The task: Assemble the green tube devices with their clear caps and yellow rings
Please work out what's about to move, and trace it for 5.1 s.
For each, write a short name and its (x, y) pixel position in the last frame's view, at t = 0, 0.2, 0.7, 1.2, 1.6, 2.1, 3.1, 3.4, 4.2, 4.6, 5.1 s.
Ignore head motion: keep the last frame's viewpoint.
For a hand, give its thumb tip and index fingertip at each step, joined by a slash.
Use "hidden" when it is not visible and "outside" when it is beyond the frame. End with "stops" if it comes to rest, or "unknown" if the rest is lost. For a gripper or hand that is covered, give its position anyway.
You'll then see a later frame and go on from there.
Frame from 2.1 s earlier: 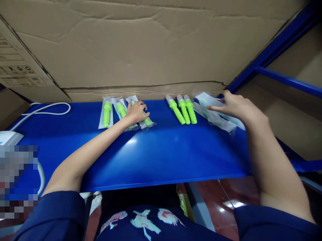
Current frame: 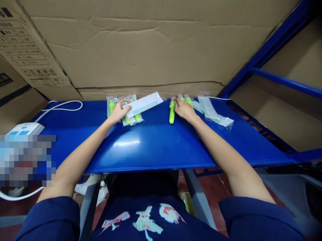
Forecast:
green tube with clear cap: (173, 110) (172, 110) (168, 111) (169, 106) (163, 105) (152, 110) (142, 108) (138, 105) (132, 107) (130, 108) (127, 105)
clear plastic pouch with paper insert: (144, 104) (141, 110) (132, 112) (135, 110) (124, 97) (113, 91) (115, 98) (112, 100) (127, 105) stops
left hand: (130, 108)/(130, 103) (128, 110)/(127, 106) (117, 109)/(118, 104) (128, 112)/(127, 103) (123, 108)/(119, 109) (129, 105)/(123, 99) (132, 103)/(128, 102) (128, 101)/(125, 101) (138, 107)/(138, 107) (143, 110)/(145, 111) (137, 107)/(136, 106)
right hand: (176, 104)/(174, 101) (178, 109)/(169, 102) (173, 112)/(167, 107) (173, 109)/(170, 103) (169, 108)/(166, 101) (158, 114)/(156, 107) (152, 115)/(153, 105) (156, 112)/(156, 110) (153, 115)/(154, 112) (150, 115)/(152, 115) (155, 113)/(152, 110)

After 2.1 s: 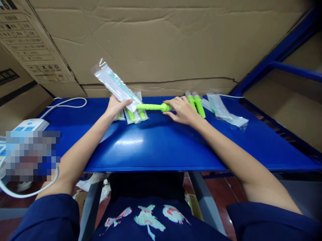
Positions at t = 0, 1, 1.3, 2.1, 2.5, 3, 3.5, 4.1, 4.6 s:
green tube with clear cap: (157, 107) (148, 106) (144, 102) (137, 104) (135, 105) (132, 102) (140, 106) (145, 101) (146, 102)
clear plastic pouch with paper insert: (117, 86) (119, 94) (116, 96) (131, 101) (134, 104) (133, 102) (140, 106) (145, 101) (146, 102)
left hand: (134, 102)/(127, 96) (137, 100)/(133, 99) (132, 98)/(129, 98) (144, 103)/(143, 104) (149, 107)/(150, 108) (142, 104)/(141, 103) (150, 109)/(146, 104) (153, 108)/(148, 97) (156, 118)/(146, 98)
right hand: (164, 112)/(162, 104) (157, 113)/(159, 102) (162, 110)/(162, 108) (159, 112)/(160, 110) (155, 112)/(157, 113) (161, 111)/(158, 108) (157, 116)/(155, 117) (153, 113)/(159, 118) (155, 110)/(156, 121)

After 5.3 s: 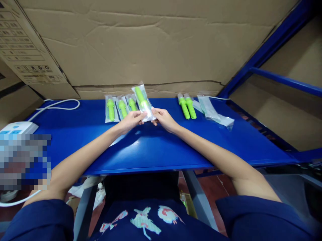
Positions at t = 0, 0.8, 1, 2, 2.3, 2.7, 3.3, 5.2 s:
green tube with clear cap: (143, 103) (144, 108) (144, 108) (144, 105) (144, 95) (142, 92) (158, 106) (145, 111)
clear plastic pouch with paper insert: (143, 103) (144, 108) (144, 108) (144, 105) (143, 94) (140, 90) (156, 107) (146, 113)
left hand: (149, 111)/(147, 120) (149, 110)/(146, 119) (149, 111)/(146, 119) (149, 111)/(146, 119) (147, 113)/(140, 121) (147, 113)/(142, 120) (138, 114)/(140, 108) (136, 118)/(138, 110)
right hand: (151, 107)/(151, 117) (149, 107)/(150, 120) (148, 111)/(149, 120) (149, 113)/(149, 118) (150, 113)/(154, 121) (151, 114)/(147, 114) (171, 90)/(170, 94) (212, 101)/(216, 102)

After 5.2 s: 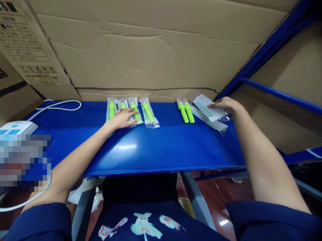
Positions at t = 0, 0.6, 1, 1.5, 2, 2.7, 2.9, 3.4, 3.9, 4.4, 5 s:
green tube with clear cap: (182, 110) (182, 110) (182, 110) (178, 112) (173, 109) (160, 102) (164, 101) (171, 97) (163, 104) (155, 108) (146, 119)
clear plastic pouch with paper insert: (208, 108) (148, 96) (127, 96) (123, 97) (132, 105) (127, 128) (129, 127) (129, 131) (132, 137) (131, 138) (134, 136)
left hand: (137, 120)/(139, 113) (148, 110)/(149, 111) (137, 104)/(134, 105) (134, 101)/(132, 104) (134, 111)/(134, 107) (140, 114)/(139, 110) (144, 112)/(140, 113) (147, 119)/(148, 115) (150, 121)/(147, 120) (147, 124)/(148, 119) (153, 116)/(155, 116)
right hand: (209, 107)/(212, 108) (151, 100)/(156, 105) (166, 97)/(168, 97) (173, 106)/(178, 106) unknown

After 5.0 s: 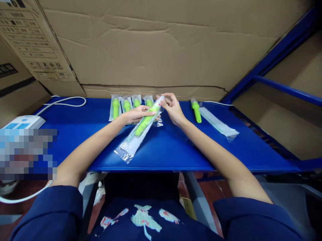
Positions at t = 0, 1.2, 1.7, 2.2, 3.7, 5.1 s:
green tube with clear cap: (149, 116) (145, 123) (148, 125) (148, 126) (168, 118) (163, 110)
clear plastic pouch with paper insert: (137, 134) (143, 127) (146, 129) (146, 130) (167, 121) (163, 112)
left hand: (157, 114)/(159, 114) (156, 103)/(154, 100) (150, 105)/(149, 104) (152, 101)/(147, 106) (150, 109)/(148, 113) (138, 107)/(138, 109)
right hand: (160, 101)/(162, 96) (153, 106)/(154, 102) (155, 106)/(154, 101) (156, 106)/(158, 108) (170, 102)/(171, 102) (193, 111)/(197, 113)

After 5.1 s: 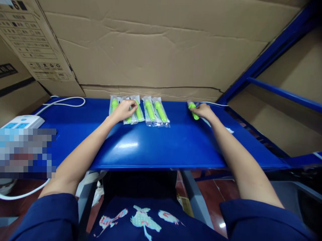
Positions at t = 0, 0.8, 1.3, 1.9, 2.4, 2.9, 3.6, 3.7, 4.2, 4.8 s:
green tube with clear cap: (193, 110) (201, 113) (180, 107) (152, 110) (146, 110) (149, 108) (163, 94) (165, 92) (155, 101) (149, 108)
clear plastic pouch with paper insert: (214, 122) (208, 124) (185, 126) (159, 129) (147, 122) (142, 124) (130, 127) (131, 127) (132, 131) (130, 130)
left hand: (137, 107)/(136, 109) (137, 109)/(137, 112) (145, 109)/(144, 111) (143, 100)/(142, 98) (142, 102)/(137, 95) (142, 109)/(134, 98) (143, 108)/(140, 110) (144, 109)/(140, 109) (148, 111)/(146, 109) (148, 109)/(146, 111)
right hand: (190, 111)/(193, 113) (197, 114)/(201, 115) (176, 109)/(179, 112) (152, 112)/(152, 116) (142, 110)/(146, 100) (145, 102)/(149, 103) (166, 87)/(165, 92) (168, 86)/(167, 92) (157, 94)/(159, 94) (152, 97)/(158, 93)

